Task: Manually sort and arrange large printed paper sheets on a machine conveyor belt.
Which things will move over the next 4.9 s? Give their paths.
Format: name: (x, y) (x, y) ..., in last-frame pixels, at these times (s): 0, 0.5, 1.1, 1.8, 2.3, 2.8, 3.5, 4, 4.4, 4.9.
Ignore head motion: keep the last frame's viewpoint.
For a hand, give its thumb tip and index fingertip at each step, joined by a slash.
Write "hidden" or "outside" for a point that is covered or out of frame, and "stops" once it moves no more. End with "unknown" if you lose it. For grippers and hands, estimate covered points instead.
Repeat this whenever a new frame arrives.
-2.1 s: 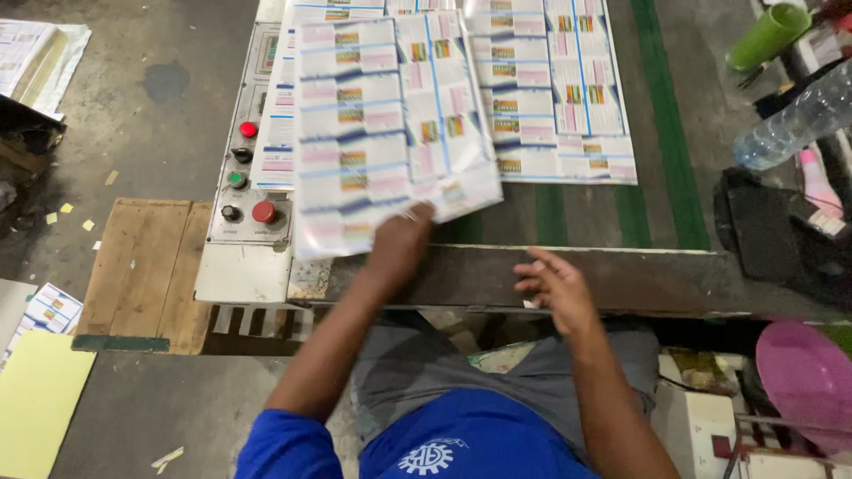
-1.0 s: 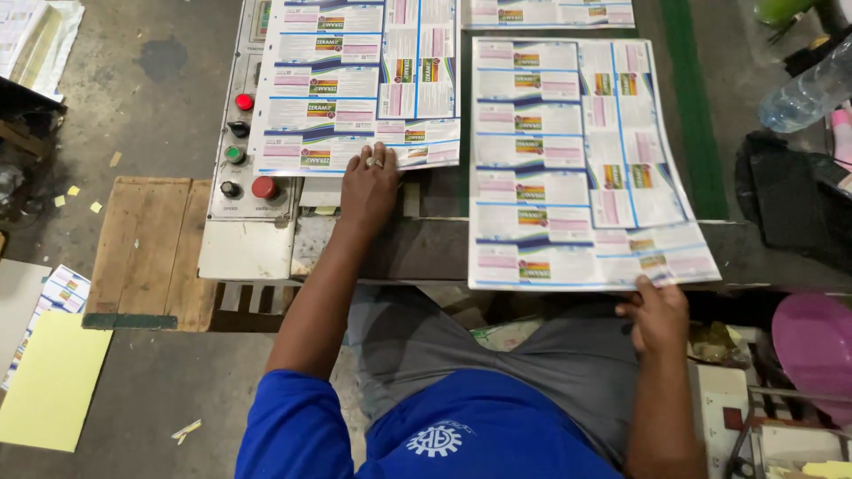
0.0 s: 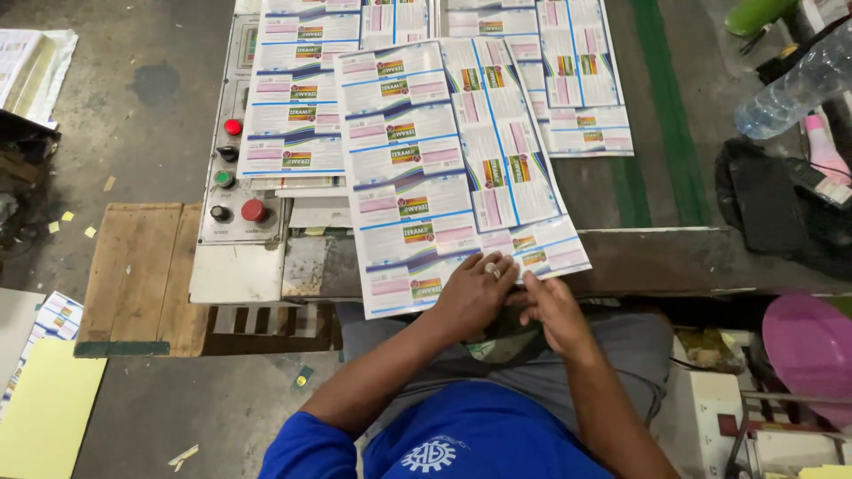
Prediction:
printed paper sheet: (453, 176) (550, 172) (552, 156) (578, 77) (578, 77) hidden hidden hidden hidden hidden
printed paper sheet: (309, 80) (309, 80) (309, 80) (362, 125) (539, 187) (663, 197) (687, 102) (687, 102) (687, 102) hidden
printed paper sheet: hidden hidden hidden (252, 95) (252, 95) (381, 80) (386, 73) (510, 157) (543, 185) (622, 188)
left hand: (514, 295)/(513, 265) (403, 199)/(382, 163) (386, 188)/(372, 162) (413, 218)/(419, 201) (447, 205)/(448, 185) (374, 173)/(376, 157) (373, 175)/(377, 165) (518, 278)/(520, 256) (430, 191)/(424, 166) (391, 181)/(381, 152)
right hand: (530, 280)/(516, 273) (639, 282)/(639, 272) (622, 260)/(614, 255) (561, 246)/(555, 231) (591, 276)/(589, 268) (663, 310)/(664, 299) (624, 237)/(632, 219) (528, 263)/(518, 259) (601, 273)/(594, 267) (682, 298)/(681, 283)

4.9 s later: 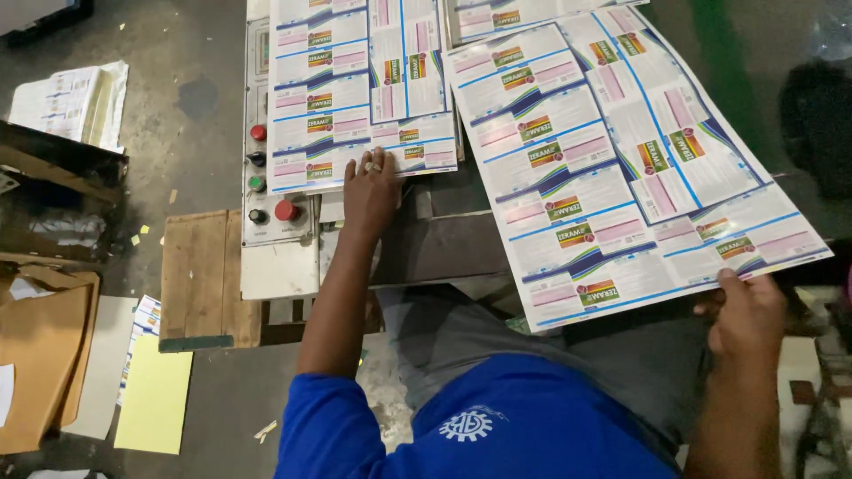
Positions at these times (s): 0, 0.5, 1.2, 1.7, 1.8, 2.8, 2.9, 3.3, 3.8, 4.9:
printed paper sheet: (619, 162) (572, 114) (528, 22) (528, 22) (528, 22) hidden hidden hidden hidden hidden
printed paper sheet: (359, 82) (334, 86) (326, 164) (477, 174) (502, 170) (449, 93) (449, 93) (449, 93) (449, 93) hidden
printed paper sheet: hidden hidden (334, 93) (334, 93) (334, 93) (344, 91) (354, 103) (449, 161) (545, 159) (540, 89)
printed paper sheet: hidden hidden hidden hidden hidden hidden (304, 103) (304, 103) (304, 103) (347, 128)
left hand: (400, 179)/(386, 152) (388, 174)/(386, 165) (476, 240)/(482, 213) (448, 210)/(440, 188) (423, 194)/(410, 164) (378, 174)/(379, 166) (394, 189)/(395, 176) (529, 275)/(522, 247) (416, 188)/(392, 156) (407, 208)/(405, 192)
right hand: (724, 269)/(721, 253) (662, 202)/(658, 193) (547, 244)/(541, 226) (634, 245)/(627, 240) (656, 246)/(650, 241) (647, 196)/(656, 181) (632, 218)/(636, 202) (548, 252)/(538, 245) (673, 251)/(671, 242) (629, 229)/(632, 210)

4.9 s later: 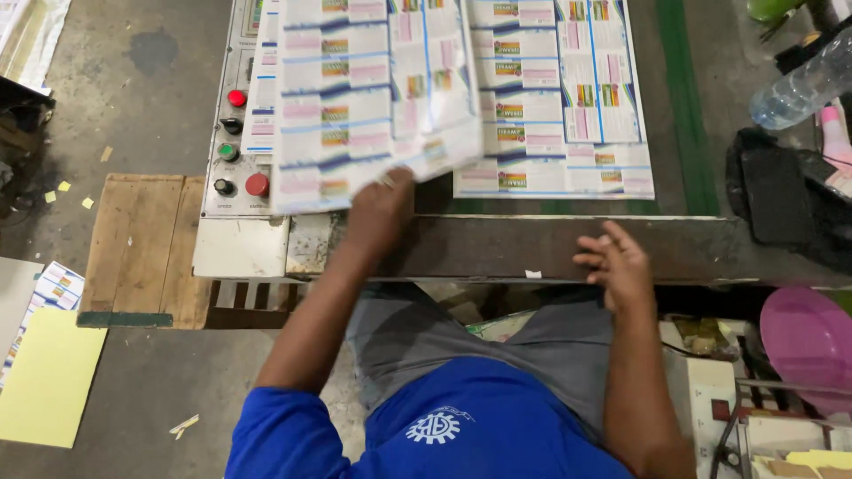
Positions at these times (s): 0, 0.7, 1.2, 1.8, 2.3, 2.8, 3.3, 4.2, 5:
printed paper sheet: (377, 96) (548, 173) (573, 171) (620, 90) (620, 90) (620, 90) hidden hidden hidden
printed paper sheet: (262, 87) (262, 87) (346, 86) (386, 100) (480, 157) (580, 194) (574, 174) (587, 88) (587, 88)
printed paper sheet: hidden hidden hidden (371, 42) (371, 42) (371, 42) (377, 91) (458, 165) (592, 193)
printed paper sheet: hidden hidden hidden hidden hidden hidden (293, 69) (293, 69) (353, 86)
left hand: (404, 191)/(405, 174) (415, 161)/(407, 131) (366, 158)/(367, 153) (408, 206)/(413, 190) (522, 280)/(525, 246) (409, 172)/(383, 131) (399, 177)/(397, 182) (525, 281)/(526, 258) (370, 160)/(371, 160)
right hand: (604, 240)/(608, 223) (642, 276)/(641, 265) (647, 296)/(642, 289) (631, 234)/(635, 217) (572, 267)/(568, 256) (669, 306)/(668, 299) (644, 292)/(643, 285) (556, 277)/(546, 275) (672, 325)/(669, 316)

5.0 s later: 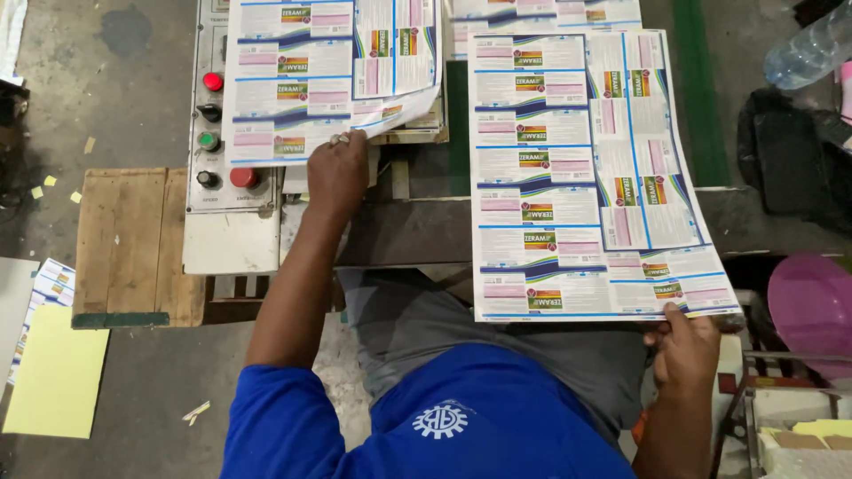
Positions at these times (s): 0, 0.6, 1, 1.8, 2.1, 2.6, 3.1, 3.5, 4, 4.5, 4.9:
printed paper sheet: (588, 176) (565, 112) (553, 7) (553, 7) (553, 7) hidden hidden hidden hidden hidden hidden
printed paper sheet: (333, 69) (352, 94) (409, 141) (562, 190) (589, 193) (567, 177) (567, 135) (564, 78) outside outside outside
printed paper sheet: hidden (239, 65) (239, 65) (239, 65) (324, 64) (323, 100) (335, 105) (334, 74) (339, 36) outside outside
left hand: (357, 147)/(358, 146) (389, 181)/(389, 177) (478, 249)/(479, 233) (414, 161)/(372, 108) (375, 136)/(374, 123) (379, 174)/(377, 177) (384, 192)/(381, 193) (385, 199)/(384, 192) (384, 215)/(384, 204) (400, 182)/(401, 166) (509, 191)/(510, 167)
right hand: (670, 306)/(667, 297) (638, 231)/(633, 222) (571, 265)/(564, 248) (658, 291)/(657, 282) (672, 305)/(670, 297) (635, 294)/(629, 286) (620, 243)/(614, 237) (614, 190)/(609, 186) (596, 71)/(592, 64) (556, 64)/(557, 66) (519, 179)/(507, 178)

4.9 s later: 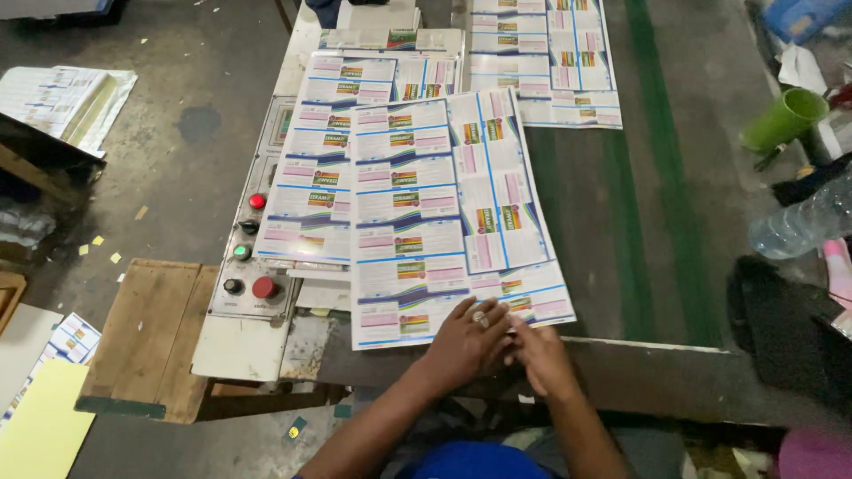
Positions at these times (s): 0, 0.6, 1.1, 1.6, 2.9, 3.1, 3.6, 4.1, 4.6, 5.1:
printed paper sheet: (453, 216) (559, 185) (549, 131) (549, 131) hidden hidden hidden hidden hidden hidden
printed paper sheet: (333, 133) (333, 133) (369, 162) (361, 168) (556, 181) (555, 153) (550, 97) (550, 97) hidden hidden
printed paper sheet: hidden hidden hidden (407, 237) (347, 218) (349, 196) (385, 210) (489, 228) (555, 232) (551, 148)
printed paper sheet: hidden hidden hidden hidden (410, 105) (410, 105) (410, 105) (410, 105) (410, 105) (365, 161)
left hand: (505, 343)/(508, 319) (380, 278)/(376, 254) (374, 272)/(380, 257) (366, 239)/(366, 237) (400, 346)/(374, 279) (357, 299)/(357, 276) (377, 309)/(384, 288) (475, 334)/(473, 300) (400, 279)/(378, 238) (371, 265)/(377, 257)
right hand: (518, 321)/(507, 315) (623, 288)/(620, 282) (603, 230)/(604, 224) (508, 330)/(501, 311) (612, 263)/(606, 254) (603, 231)/(598, 224) (563, 206)/(568, 190) (579, 320)/(582, 310) (650, 330)/(652, 322) (623, 215)/(624, 207)

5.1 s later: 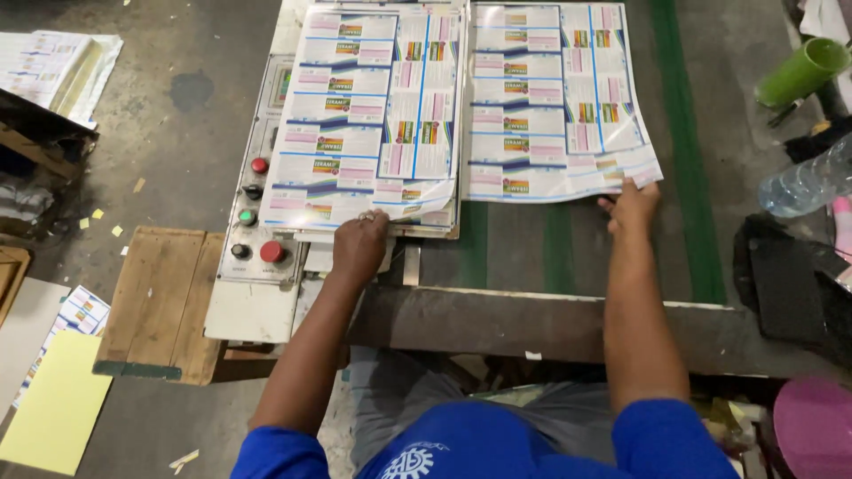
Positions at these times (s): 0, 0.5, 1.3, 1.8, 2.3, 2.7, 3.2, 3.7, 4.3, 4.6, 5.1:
printed paper sheet: (556, 104) (566, 57) hidden hidden hidden hidden hidden hidden hidden hidden hidden
printed paper sheet: (369, 114) (419, 144) (573, 178) (572, 128) (572, 128) (572, 128) hidden hidden hidden hidden hidden
printed paper sheet: hidden (305, 108) (379, 130) (384, 153) (492, 199) (583, 233) (569, 191) (570, 103) (570, 103) (570, 103) hidden
printed paper sheet: hidden hidden hidden (321, 158) (321, 158) (321, 158) (396, 178) (463, 232) (553, 245) (579, 257) (576, 217)
printed paper sheet: hidden hidden hidden hidden hidden hidden hidden (378, 163) (378, 163) (403, 174) (433, 273)
left hand: (376, 224)/(382, 217) (450, 262)/(459, 238) (391, 231)/(394, 218) (394, 252)/(399, 235) (489, 286)/(487, 260) (410, 240)/(397, 208) (400, 220)/(397, 224) (512, 333)/(511, 319) (424, 253)/(399, 203) (387, 223)/(389, 218) (407, 239)/(404, 245)
right hand: (627, 174)/(628, 166) (509, 269)/(504, 242) (635, 290)/(634, 283) (612, 239)/(615, 229) (570, 296)/(569, 285) (658, 346)/(656, 339) (623, 290)/(623, 281) (538, 334)/(527, 317) (648, 355)/(644, 347) (666, 380)/(661, 371) (640, 327)/(637, 314)

